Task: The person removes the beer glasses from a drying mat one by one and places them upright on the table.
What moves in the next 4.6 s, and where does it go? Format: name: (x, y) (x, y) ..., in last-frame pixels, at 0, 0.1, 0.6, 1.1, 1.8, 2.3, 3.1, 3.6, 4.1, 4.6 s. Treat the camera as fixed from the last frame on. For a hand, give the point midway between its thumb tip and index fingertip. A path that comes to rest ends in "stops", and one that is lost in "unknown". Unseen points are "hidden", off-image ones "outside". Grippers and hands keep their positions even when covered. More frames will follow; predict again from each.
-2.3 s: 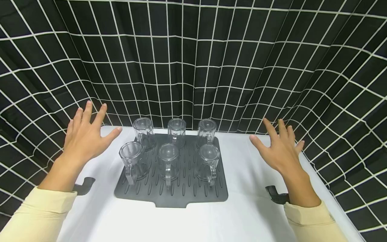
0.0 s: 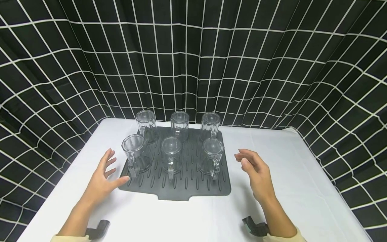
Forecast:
clear glass beer mug: (211, 157) (211, 157) (211, 157) (211, 157) (211, 157) (211, 156) (214, 154) (214, 152) (221, 153) (226, 154)
left hand: (123, 163) (123, 164) (132, 172) (134, 175) (134, 176) unknown
right hand: (245, 155) (243, 155) (237, 158) (232, 161) (223, 163) (214, 168) (217, 169) (219, 169) (220, 171) (220, 175)

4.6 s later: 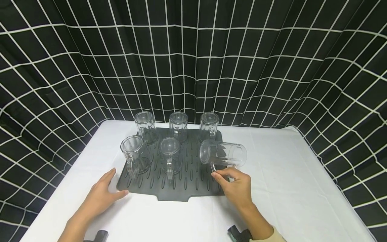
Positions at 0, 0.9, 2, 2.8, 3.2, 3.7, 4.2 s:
clear glass beer mug: (223, 154) (227, 157) (222, 161) (209, 167) (204, 160) (209, 158) (214, 159)
left hand: (125, 180) (137, 165) (193, 162) (200, 168) (195, 164) (199, 164) (204, 168)
right hand: (219, 175) (222, 180) (215, 188) (206, 198) (231, 174) (226, 177) (231, 176)

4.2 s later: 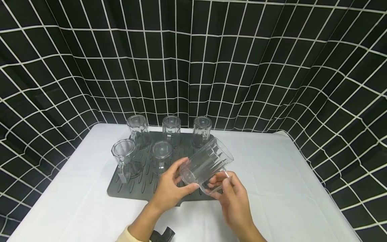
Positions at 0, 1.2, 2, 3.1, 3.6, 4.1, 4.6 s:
clear glass beer mug: (206, 162) (213, 163) (238, 144) (245, 131) (242, 131) (240, 132) (237, 135)
left hand: (196, 171) (200, 175) (176, 165) (105, 162) (116, 172) (124, 182) unknown
right hand: (223, 179) (221, 187) (244, 165) (250, 145) (249, 143) (246, 142) (244, 144)

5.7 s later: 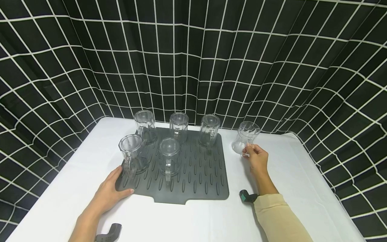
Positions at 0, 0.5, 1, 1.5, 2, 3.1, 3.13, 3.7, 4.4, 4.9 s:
right hand: (250, 147) (254, 145) (271, 140) (279, 144) (277, 148) (231, 155) (229, 155) (201, 156) (181, 163) (170, 166)

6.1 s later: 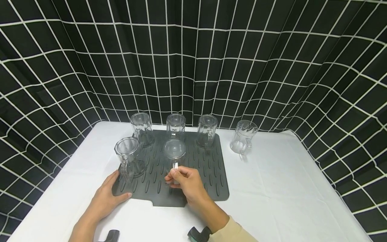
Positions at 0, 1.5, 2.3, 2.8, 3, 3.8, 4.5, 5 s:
clear glass beer mug: (175, 155) (194, 154) (204, 156) (205, 157) (206, 158) (208, 161) (200, 164) (197, 166)
left hand: (128, 182) (128, 182) (121, 183) (106, 172) (110, 167) (168, 158) (186, 162) (185, 165)
right hand: (172, 174) (203, 168) (204, 174) (204, 176) (204, 177) (205, 182) (198, 190) (195, 191)

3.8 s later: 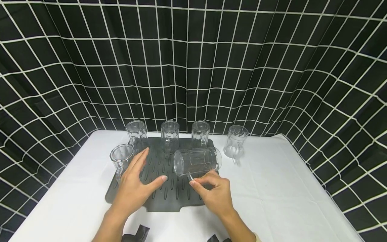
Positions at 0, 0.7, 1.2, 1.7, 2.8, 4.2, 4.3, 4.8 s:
clear glass beer mug: (198, 161) (190, 165) (188, 167) (184, 160) (189, 162) (204, 156) (207, 153) (228, 144)
left hand: (161, 161) (178, 165) (178, 168) (174, 162) (184, 171) (180, 166) (177, 164) (157, 156)
right hand: (196, 184) (190, 191) (187, 193) (212, 167) (205, 172) (208, 175) (211, 173) (232, 161)

